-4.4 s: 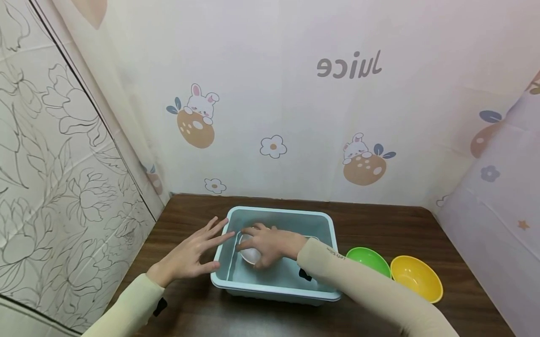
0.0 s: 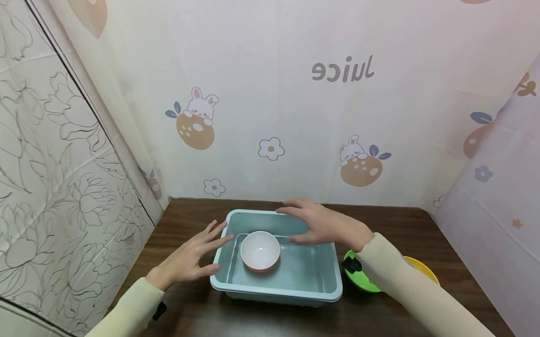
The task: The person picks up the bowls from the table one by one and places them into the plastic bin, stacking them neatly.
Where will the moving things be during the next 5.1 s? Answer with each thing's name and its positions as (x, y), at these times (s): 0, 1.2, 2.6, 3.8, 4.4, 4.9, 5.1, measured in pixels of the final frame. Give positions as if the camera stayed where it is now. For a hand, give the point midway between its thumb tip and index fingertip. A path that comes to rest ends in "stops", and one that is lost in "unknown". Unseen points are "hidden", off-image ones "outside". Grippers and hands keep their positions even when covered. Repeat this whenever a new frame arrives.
right hand: (291, 228) (328, 214) (357, 234) (347, 262) (352, 270) stops

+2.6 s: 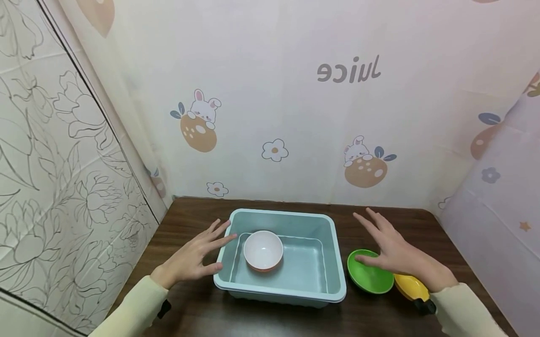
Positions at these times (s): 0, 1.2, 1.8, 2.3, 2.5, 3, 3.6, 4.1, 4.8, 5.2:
green bowl: (370, 271) (370, 271) (370, 271) (370, 271) (370, 271) (370, 271) (369, 270) (371, 260) (373, 245) (372, 238)
right hand: (364, 237) (354, 266) (358, 274) (361, 277) (361, 277) (361, 280) (359, 280) (363, 269) (364, 253) (364, 246)

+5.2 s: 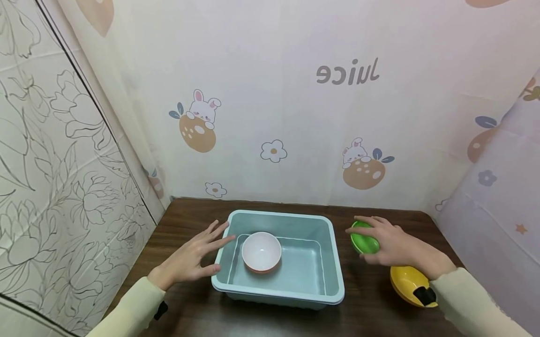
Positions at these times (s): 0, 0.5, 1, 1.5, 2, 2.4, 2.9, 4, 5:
green bowl: (370, 240) (368, 230) (362, 226) (356, 223) (348, 220) (340, 219) (330, 220) (306, 225) (284, 234)
right hand: (362, 247) (360, 236) (355, 233) (348, 230) (340, 226) (332, 226) (323, 226) (299, 234) (278, 244)

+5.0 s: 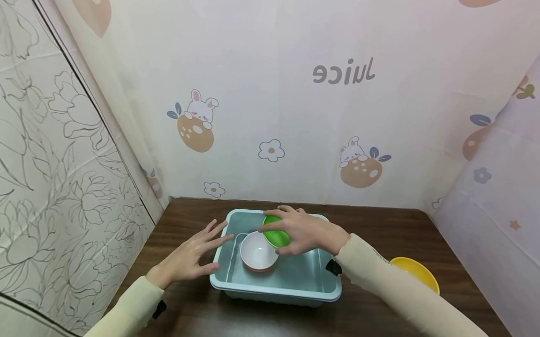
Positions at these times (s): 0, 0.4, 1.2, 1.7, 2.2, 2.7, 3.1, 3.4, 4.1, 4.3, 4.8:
green bowl: (282, 232) (276, 236) (265, 245) (262, 249) stops
right hand: (275, 242) (270, 247) (258, 257) stops

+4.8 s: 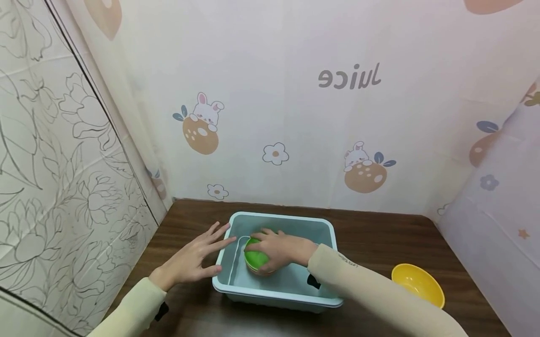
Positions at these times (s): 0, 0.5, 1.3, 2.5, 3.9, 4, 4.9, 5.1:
right hand: (258, 263) (260, 258) (268, 264) (313, 233) (381, 234) (385, 235) (396, 247) (398, 249)

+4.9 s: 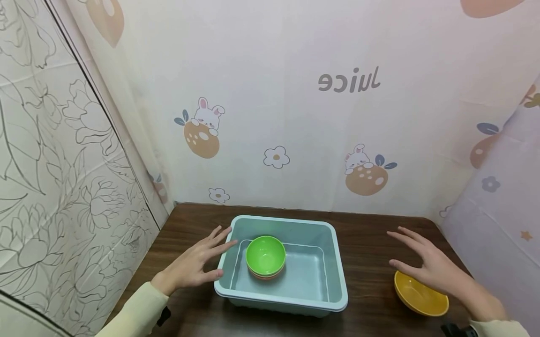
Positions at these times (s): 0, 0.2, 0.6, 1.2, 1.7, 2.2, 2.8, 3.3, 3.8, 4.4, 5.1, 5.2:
yellow bowl: (421, 291) (421, 291) (421, 291) (421, 291) (421, 291) (421, 291) (421, 291) (419, 288) (417, 287) (414, 278) (410, 269) (409, 267)
right hand: (398, 249) (400, 251) (404, 255) (407, 264) (406, 272) (405, 279) (406, 286) (406, 292) (405, 289) (401, 282) (399, 273) (398, 272)

